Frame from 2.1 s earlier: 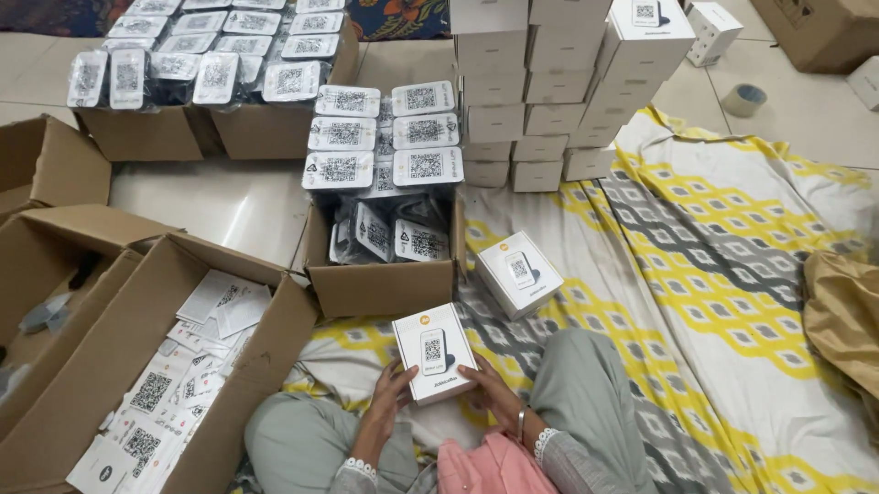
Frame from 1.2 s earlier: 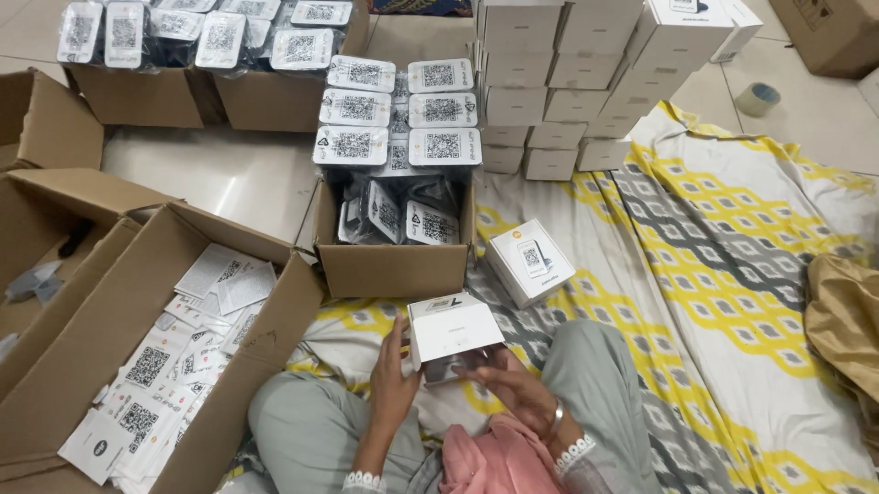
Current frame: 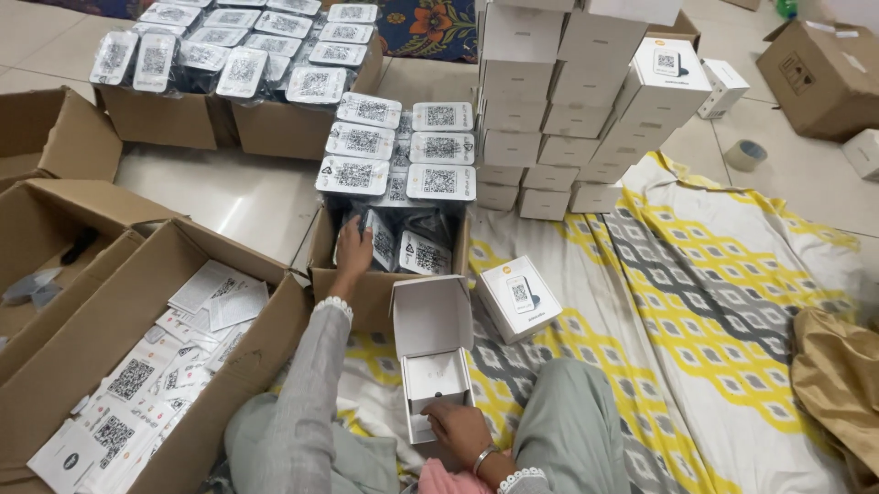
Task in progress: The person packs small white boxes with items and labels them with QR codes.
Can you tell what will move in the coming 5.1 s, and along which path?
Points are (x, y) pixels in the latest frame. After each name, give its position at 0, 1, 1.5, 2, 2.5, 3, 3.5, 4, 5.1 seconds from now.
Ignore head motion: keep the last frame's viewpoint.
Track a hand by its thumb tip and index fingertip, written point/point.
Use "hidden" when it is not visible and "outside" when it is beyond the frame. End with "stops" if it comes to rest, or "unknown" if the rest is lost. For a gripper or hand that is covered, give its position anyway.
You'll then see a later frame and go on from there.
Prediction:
white product box: (437, 384) (437, 372) (465, 381) (465, 381) (465, 381) (465, 381) (454, 373) (446, 377) (440, 383)
plastic-wrapped QR code device: (379, 240) (376, 240) (385, 365) (452, 403) (458, 447) (442, 407) (443, 388) (443, 395) (442, 397)
left hand: (368, 228)/(357, 215) (372, 250)/(350, 225) (347, 352)/(365, 338) (431, 411)/(405, 369) (446, 415)/(454, 415) (420, 397)/(431, 398) (427, 431)/(417, 386) (414, 422)/(416, 402) (433, 433)/(422, 374)
right hand: (431, 420)/(427, 411) (435, 419)/(434, 416) (442, 415)/(435, 411) (504, 377)/(496, 372) (473, 383)/(486, 346) (477, 393)/(462, 377) (454, 410)/(469, 371) (485, 409)/(464, 375) (464, 433)/(457, 382)

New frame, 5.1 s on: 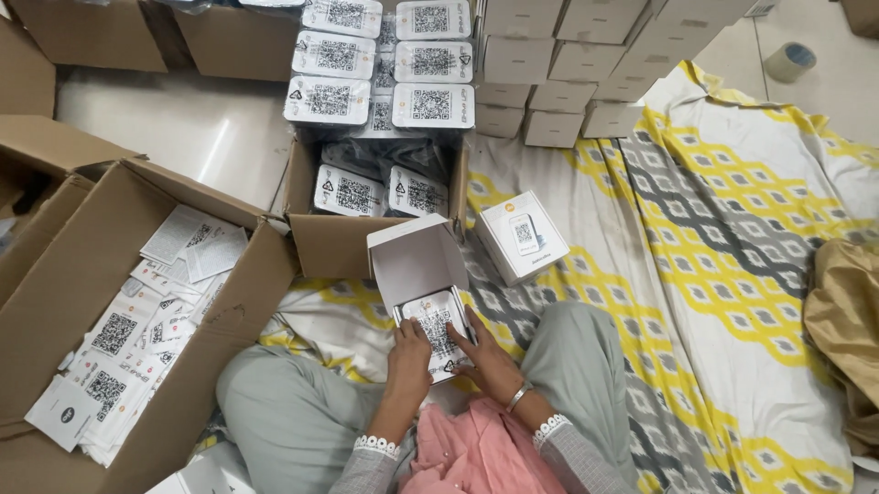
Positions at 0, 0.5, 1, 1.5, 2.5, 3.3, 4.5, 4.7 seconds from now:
white product box: (430, 327) (419, 306) (417, 297) (410, 291) (410, 291) (410, 291) (405, 301) (417, 312)
plastic-wrapped QR code device: (435, 333) (421, 308) (421, 298) (408, 293) (408, 293) (408, 293) hidden hidden
QR code card: hidden hidden hidden hidden (14, 308) (414, 324) (403, 316) (412, 348)
left hand: (423, 375)/(410, 318) (394, 336)/(394, 293) (351, 322)/(352, 303) (187, 329)/(154, 315) outside (401, 347)/(387, 331) (343, 260)/(354, 261) (337, 274)/(361, 263)
right hand: (455, 375)/(447, 326) (430, 354)/(430, 302) (371, 343)/(367, 316) (173, 323)/(156, 314) (200, 355)/(159, 328) (421, 345)/(445, 301) (402, 332)/(400, 302) (453, 323)/(461, 301)

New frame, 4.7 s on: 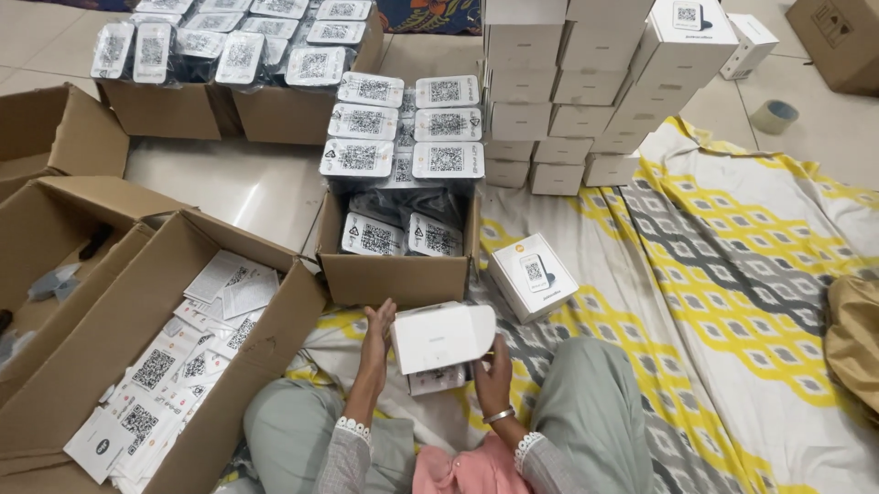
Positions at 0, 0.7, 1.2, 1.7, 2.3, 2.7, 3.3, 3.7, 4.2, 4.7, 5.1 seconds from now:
white product box: (439, 350) (440, 348) (442, 351) (441, 375) (449, 371) (439, 348) (429, 336) (431, 340) (437, 347) stops
left hand: (368, 306)/(388, 299) (386, 310)/(405, 304) (399, 322)/(405, 310) (418, 375)/(407, 355) (423, 364)/(403, 344) (406, 328)/(411, 316) (392, 304)/(385, 308) (393, 315)/(393, 309) (383, 320)/(407, 309) (384, 320)/(406, 308) (406, 363)/(406, 335)
right hand: (476, 354)/(482, 332) (488, 334)/(476, 336) (496, 336)/(480, 338) (462, 365)/(472, 351) (490, 350)/(474, 359) (481, 343)/(490, 325) (416, 363)/(425, 321) (416, 356)/(426, 322) (487, 360)/(493, 333) (475, 366)/(476, 338) (489, 357)/(476, 341)

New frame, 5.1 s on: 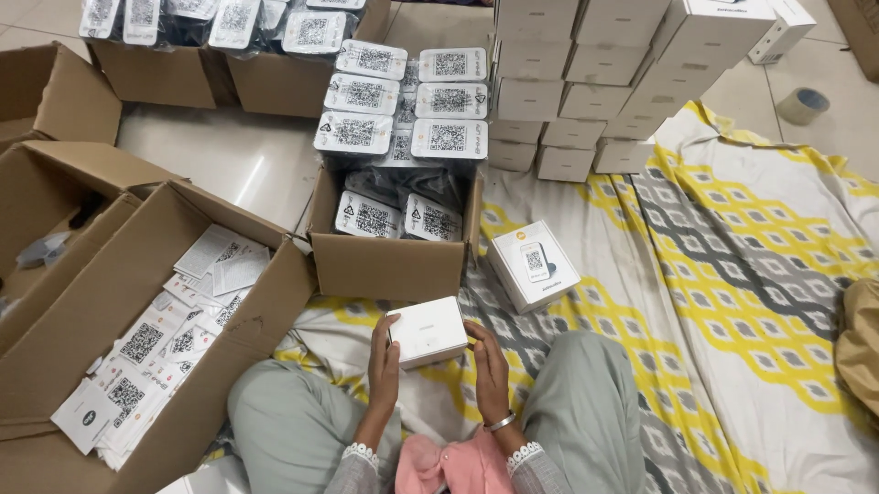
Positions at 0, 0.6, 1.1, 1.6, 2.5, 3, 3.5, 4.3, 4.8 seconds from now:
white product box: (427, 332) (412, 335) (418, 332) (435, 364) (797, 76) outside outside stops
white product box: (533, 265) (533, 265) (533, 265) (533, 265) (533, 265) (533, 265) (532, 259) (500, 336) (450, 373)
left hand: (395, 344)/(396, 316) (388, 340)/(392, 318) (402, 330)/(375, 304) (434, 387)/(398, 340) (723, 146)/(764, 45) (719, 62)/outside (562, 261)/(562, 237) (462, 341)/(459, 337) (415, 356)/(418, 368)
right hand: (478, 342)/(467, 326) (416, 304)/(423, 298) (433, 297)/(446, 289) (443, 381)/(475, 329) (745, 152)/(856, 83) outside (544, 260)/(587, 229) (497, 376)/(547, 332) (462, 426)/(481, 360)

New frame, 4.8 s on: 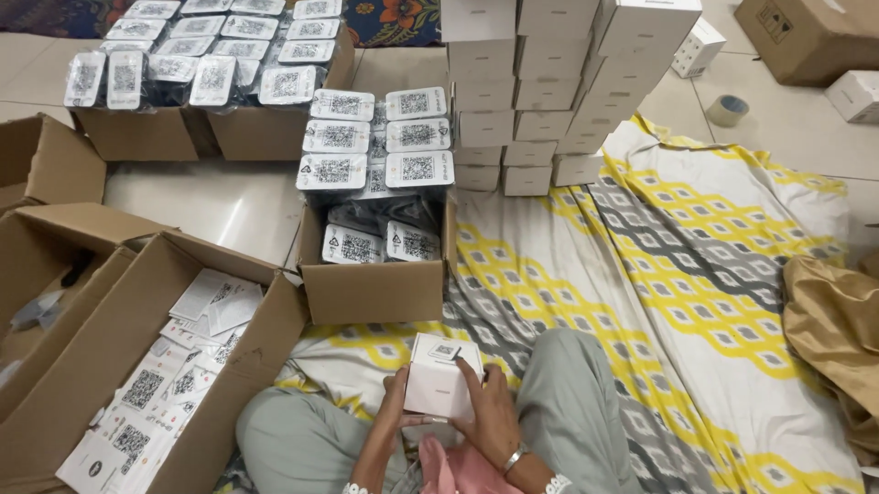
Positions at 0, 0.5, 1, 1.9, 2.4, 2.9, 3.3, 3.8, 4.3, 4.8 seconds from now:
white product box: (442, 380) (434, 376) (439, 383) (433, 390) (426, 390) (425, 364) (425, 353) stops
plastic-wrapped QR code device: (419, 167) (419, 167) (419, 167) (419, 167) (419, 167) (419, 167) (419, 167) (432, 167) (458, 140) (446, 364)
left hand: (405, 363)/(410, 376) (404, 374)/(398, 375) (395, 385)/(378, 378) (450, 423)/(433, 391) (447, 446)/(430, 412) (459, 408)/(448, 384) (438, 272)/(440, 257) (416, 167)/(394, 169) (436, 139)/(438, 147) (422, 330)/(435, 341)
right hand: (454, 422)/(466, 357) (445, 402)/(432, 339) (449, 355)/(450, 349) (449, 344)/(455, 348) (440, 340)/(437, 337) (428, 267)/(412, 258) (460, 209)/(453, 205) (451, 250)/(443, 237) (450, 243)/(442, 236) (499, 280)/(473, 283)

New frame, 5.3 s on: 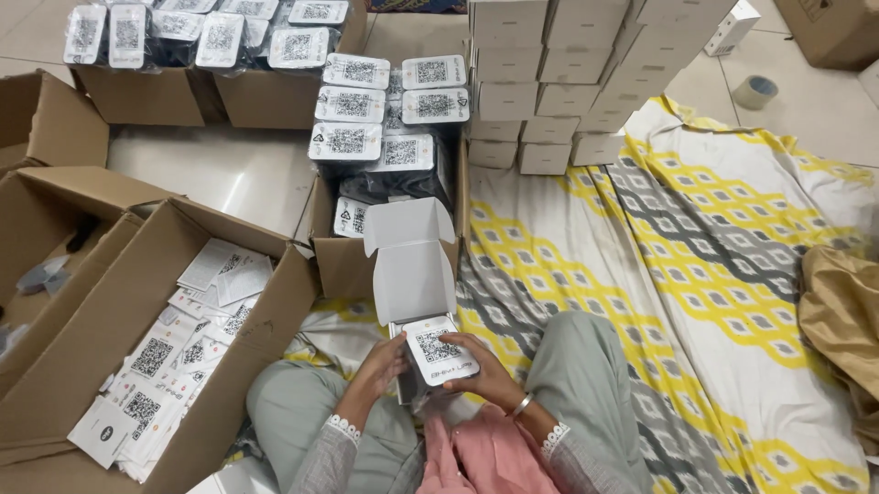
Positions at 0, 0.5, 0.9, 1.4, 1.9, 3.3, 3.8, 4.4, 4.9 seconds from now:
white product box: (423, 346) (425, 347) (426, 341) (425, 324) (402, 320) stops
plastic-wrapped QR code device: (439, 350) (427, 353) (427, 343) (425, 325) (392, 318) (392, 318) (392, 318) hidden hidden
QR code card: (236, 318) (236, 318) (236, 318) (236, 318) (236, 318) (197, 318) (397, 360) (416, 336) (410, 330)
left hand: (405, 332)/(415, 338) (419, 407)/(406, 344) (420, 386)/(410, 337) (427, 363)/(410, 318) (308, 318)/(292, 291) (152, 334)/(160, 332) (356, 333)/(360, 333) (388, 352)/(374, 334) (388, 353)/(391, 341)
right hand: (444, 393)/(439, 342) (436, 384)/(433, 343) (435, 390)/(427, 348) (442, 359)/(426, 329) (358, 339)/(345, 316) (257, 354)/(225, 323) (421, 381)/(428, 364) (426, 358)/(441, 310) (433, 359)/(404, 331)

